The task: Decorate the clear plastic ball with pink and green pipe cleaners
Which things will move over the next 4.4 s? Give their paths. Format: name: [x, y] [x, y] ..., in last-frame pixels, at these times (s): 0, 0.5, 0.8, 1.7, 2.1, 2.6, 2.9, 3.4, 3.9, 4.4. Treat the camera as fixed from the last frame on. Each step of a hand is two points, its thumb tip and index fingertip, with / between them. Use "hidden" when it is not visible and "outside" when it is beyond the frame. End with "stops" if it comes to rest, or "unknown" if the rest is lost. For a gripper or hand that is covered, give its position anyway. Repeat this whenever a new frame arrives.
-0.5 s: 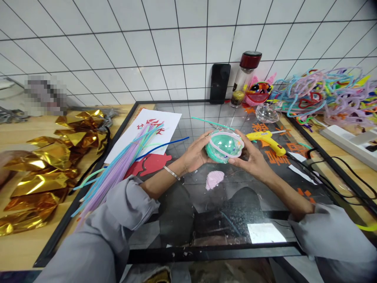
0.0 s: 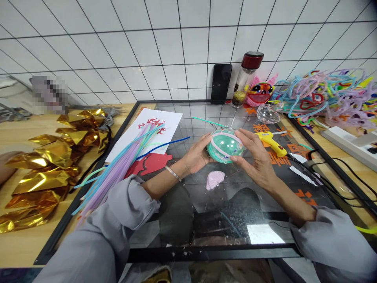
left hand: [214, 135]/[222, 134] [212, 135]/[222, 132] [223, 158]/[219, 131] [231, 157]/[215, 133] [235, 164]/[221, 135] [236, 167]/[229, 135] [236, 167]/[230, 136] [229, 154]/[226, 135] [206, 133]/[218, 130] [212, 140]/[214, 131]
right hand: [232, 158]/[234, 132] [240, 153]/[245, 126] [238, 154]/[245, 128] [237, 156]/[233, 141] [236, 154]/[229, 154] [234, 155]/[230, 157] [235, 155]/[230, 158] [241, 153]/[232, 147] [233, 155]/[237, 130] [235, 156]/[241, 131]

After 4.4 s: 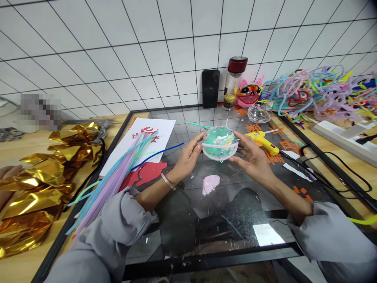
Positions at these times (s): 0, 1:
left hand: [204, 145]/[207, 135] [204, 152]/[203, 152]
right hand: [228, 159]/[232, 133] [228, 159]/[239, 147]

